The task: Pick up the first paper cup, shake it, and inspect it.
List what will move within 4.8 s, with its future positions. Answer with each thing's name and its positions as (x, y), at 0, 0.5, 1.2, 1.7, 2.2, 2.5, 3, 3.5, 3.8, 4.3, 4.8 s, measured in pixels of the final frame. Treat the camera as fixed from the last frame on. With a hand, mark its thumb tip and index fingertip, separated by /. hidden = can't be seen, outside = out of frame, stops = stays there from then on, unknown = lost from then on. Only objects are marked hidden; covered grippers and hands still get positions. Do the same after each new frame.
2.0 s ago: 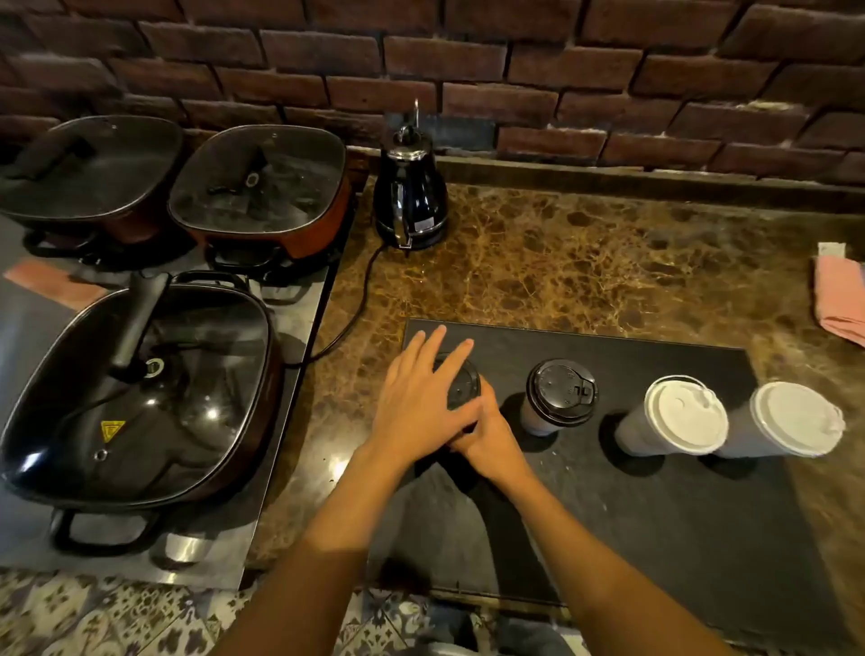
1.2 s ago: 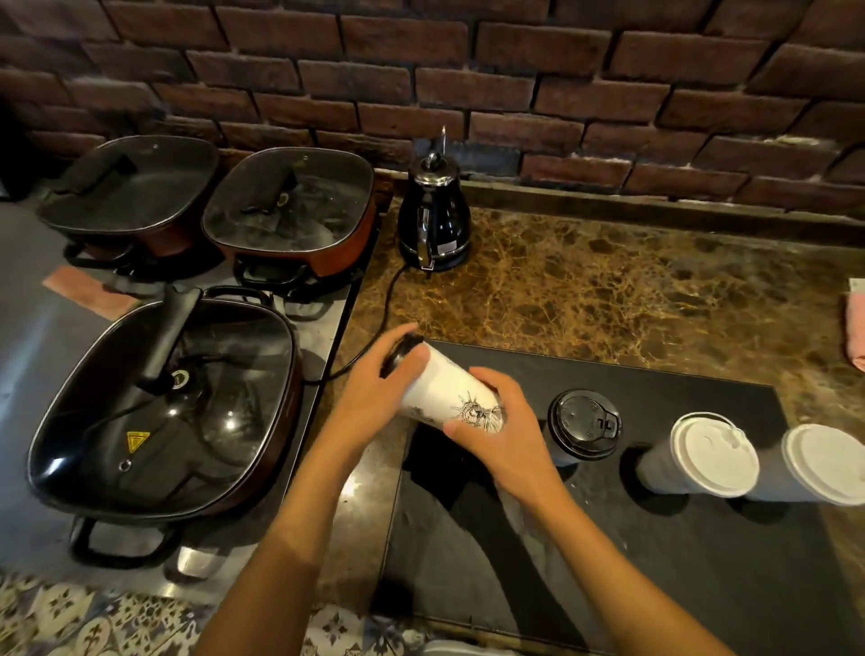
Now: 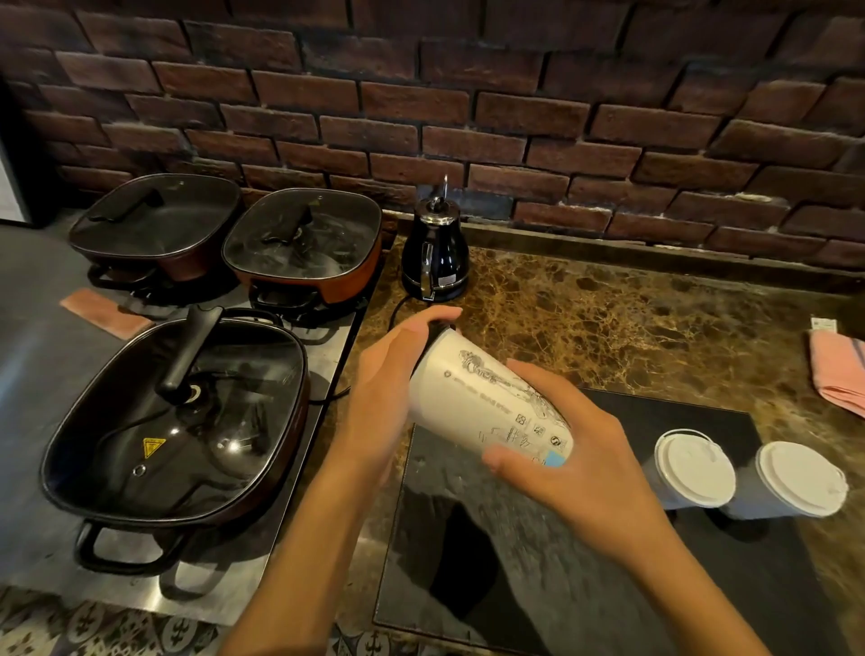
printed paper cup with black lid: (484, 402) (487, 402) (530, 417) (535, 410) (572, 363) (570, 358) (565, 376) (570, 382) (562, 355) (553, 350) (566, 365)
left hand: (421, 316)/(459, 309) (430, 310)/(468, 303) (544, 359)/(589, 312) (519, 301)/(553, 308) (560, 293)/(545, 240) (564, 310)/(545, 257) (566, 327)/(544, 277) (584, 351)/(536, 273) (578, 331)/(523, 260) (572, 339)/(509, 257) (576, 349)/(518, 257)
right hand: (489, 451)/(503, 366) (481, 467)/(508, 362) (588, 408)/(527, 374) (602, 384)/(544, 376) (598, 362)/(544, 362) (541, 441)/(600, 314) (586, 421)/(576, 359) (641, 409)/(553, 379) (558, 434)/(600, 336) (565, 424)/(590, 338) (608, 405)/(573, 370)

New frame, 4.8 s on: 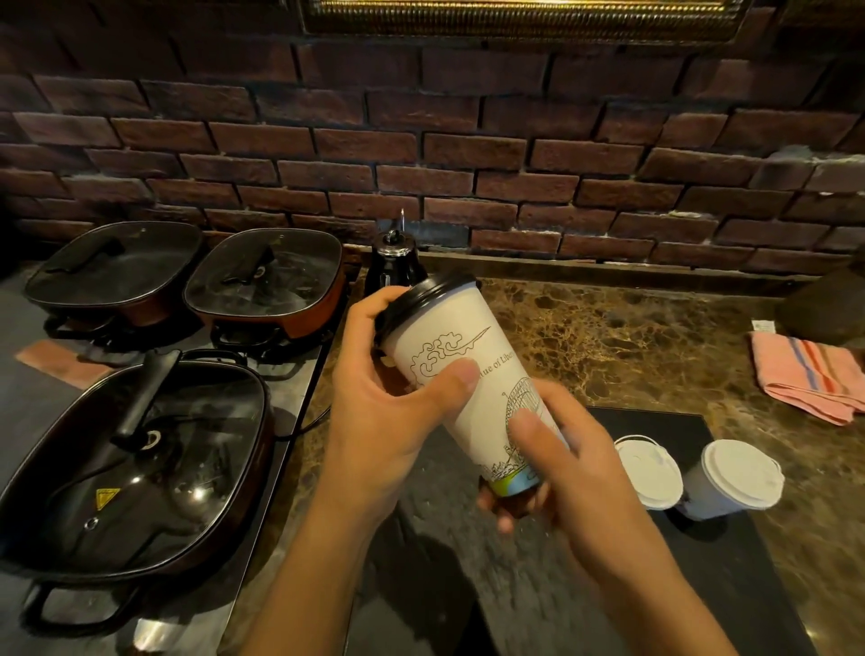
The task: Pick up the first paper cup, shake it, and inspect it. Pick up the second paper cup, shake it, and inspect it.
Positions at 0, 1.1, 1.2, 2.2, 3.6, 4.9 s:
printed paper cup with black lid: (470, 383) (480, 425) (482, 432) (482, 382) (425, 451) (548, 462)
printed paper cup with black lid: hidden hidden hidden (518, 467) (518, 467) (587, 445)
left hand: (475, 368)/(420, 289) (433, 319)/(465, 294) (431, 319)/(469, 310) (408, 327)/(471, 340) (412, 450)/(429, 443) (570, 484)/(559, 428)
right hand: (504, 416)/(487, 387) (476, 477)/(514, 373) (500, 464)/(493, 390) (480, 419)/(493, 330) (453, 452)/(435, 443) (519, 482)/(532, 435)

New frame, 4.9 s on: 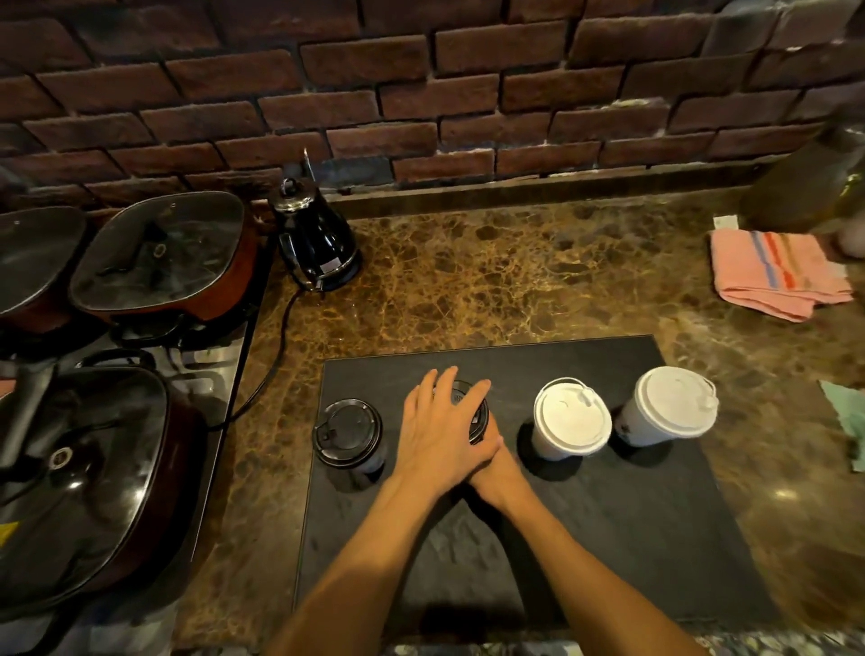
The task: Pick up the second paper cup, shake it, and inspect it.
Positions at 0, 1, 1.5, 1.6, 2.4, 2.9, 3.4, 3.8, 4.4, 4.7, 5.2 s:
printed paper cup with black lid: (472, 419) (496, 434) (569, 448) (562, 445) hidden hidden hidden hidden hidden hidden hidden
left hand: (495, 440)/(484, 382) (419, 315)/(440, 307) (493, 237)/(478, 194) (511, 182)/(465, 154) (386, 257)/(429, 231) (360, 254)/(425, 246) (367, 252)/(422, 243) (355, 234)/(410, 206) (347, 253)/(407, 243) (349, 261)/(408, 255) (339, 254)/(393, 246)
right hand: (447, 443)/(453, 395) (528, 370)/(490, 376) (583, 339)/(533, 345) (607, 335)/(542, 330) (545, 334)/(519, 295) (478, 455)/(470, 316) (449, 462)/(459, 310) (481, 414)/(464, 303) (486, 425)/(437, 354) (436, 488)/(441, 326) (432, 485)/(446, 315)

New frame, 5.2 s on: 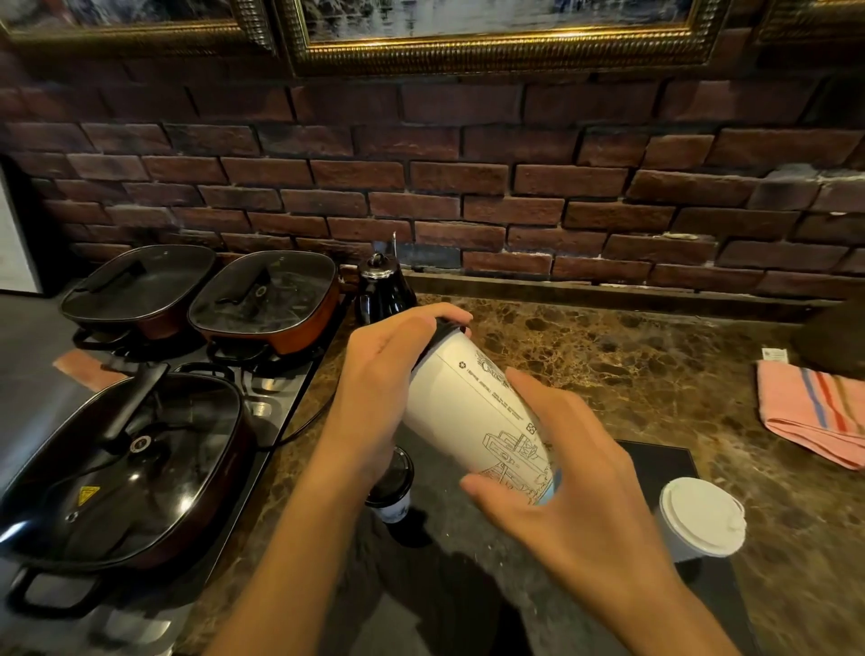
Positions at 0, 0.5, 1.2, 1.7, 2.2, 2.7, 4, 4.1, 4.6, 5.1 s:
printed paper cup with black lid: (477, 417) (477, 419) (508, 402) (483, 381) (470, 404) (509, 405) (511, 380) (498, 378) (492, 402) (487, 430)
left hand: (428, 317)/(464, 318) (428, 311)/(470, 313) (449, 295)/(479, 299) (464, 358)/(448, 308) (468, 380)/(443, 309) (491, 380)/(465, 306) (494, 375)/(468, 306) (488, 370)/(461, 306) (497, 399)/(464, 328) (499, 469)/(497, 398)
right hand: (465, 492)/(497, 368) (482, 465)/(485, 376) (564, 429)/(485, 417) (480, 466)/(519, 356) (551, 433)/(469, 408) (585, 419)/(487, 441) (589, 399)/(493, 407) (521, 434)/(520, 374) (534, 409)/(508, 397) (504, 413)/(493, 390)

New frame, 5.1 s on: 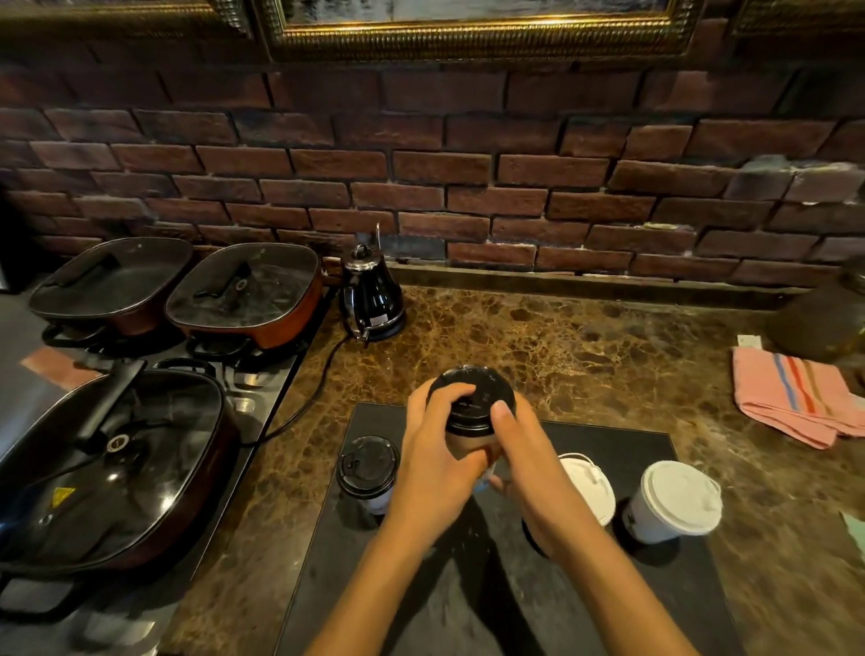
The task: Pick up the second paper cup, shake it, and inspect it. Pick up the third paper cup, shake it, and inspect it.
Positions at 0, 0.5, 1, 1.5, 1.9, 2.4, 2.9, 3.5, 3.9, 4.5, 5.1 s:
printed paper cup with black lid: (472, 417) (462, 461) (460, 479) (461, 481) (475, 490) stops
printed paper cup with white lid: (585, 492) (585, 492) (585, 492) (585, 492) (585, 492) (596, 499) (595, 487) (618, 445) (614, 454) (590, 467) (586, 408)
left hand: (486, 457)/(483, 387) (479, 479)/(447, 434) (463, 493)/(441, 464) (463, 511)/(428, 487) (539, 560)/(506, 560) (619, 533)/(606, 457) (612, 509)/(605, 454) (579, 325)/(585, 373) (548, 342)/(586, 325) (547, 339)/(564, 324) (521, 305)/(550, 294)
right hand: (489, 402)/(478, 379) (480, 455)/(472, 433) (480, 484)/(467, 459) (484, 483)/(490, 468) (554, 597)/(561, 564) (562, 537)/(582, 480) (547, 512)/(569, 467) (670, 427)/(632, 414) (697, 427)/(631, 414) (686, 446)/(624, 424) (566, 488)/(599, 357)

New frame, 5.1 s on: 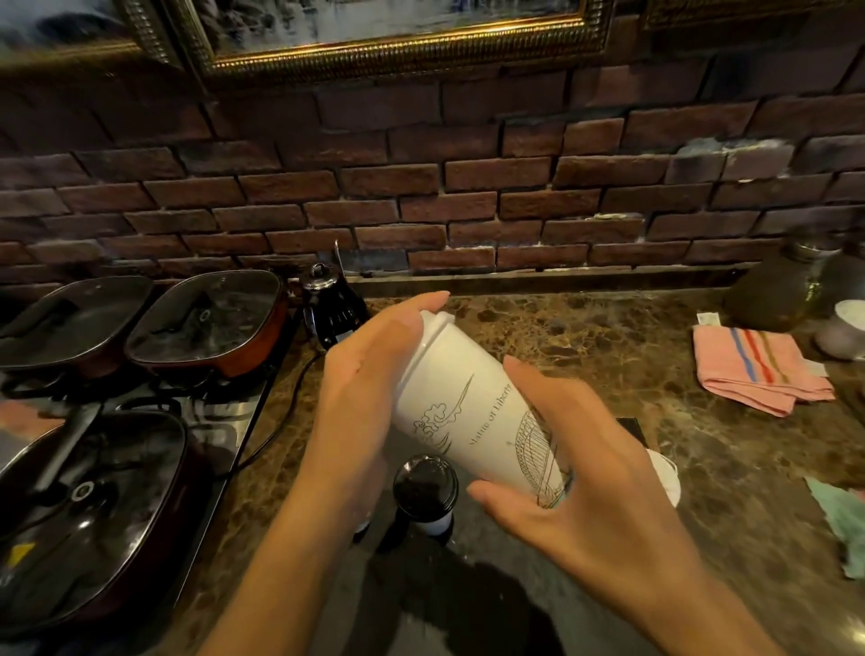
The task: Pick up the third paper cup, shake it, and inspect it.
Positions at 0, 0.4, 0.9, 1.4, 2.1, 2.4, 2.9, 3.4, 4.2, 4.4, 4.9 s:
printed paper cup with white lid: (477, 413) (476, 414) (474, 403) (469, 393) (481, 395) (476, 407) (466, 413) (451, 407) (463, 416) (453, 409) (453, 417)
left hand: (417, 317)/(453, 302) (415, 312)/(456, 299) (411, 299)/(447, 297) (415, 290)/(447, 297) (426, 301)/(457, 306) (422, 312)/(452, 312) (402, 317)/(440, 316) (386, 316)/(425, 321) (398, 319)/(435, 322) (390, 317)/(430, 324) (386, 316)/(432, 306)
right hand: (477, 492)/(502, 359) (500, 440)/(474, 390) (477, 462)/(499, 339) (470, 467)/(488, 339) (483, 457)/(497, 347) (502, 410)/(477, 389) (491, 427)/(470, 391) (454, 476)/(469, 359) (489, 418)/(457, 403) (458, 479)/(469, 364) (475, 427)/(444, 409)

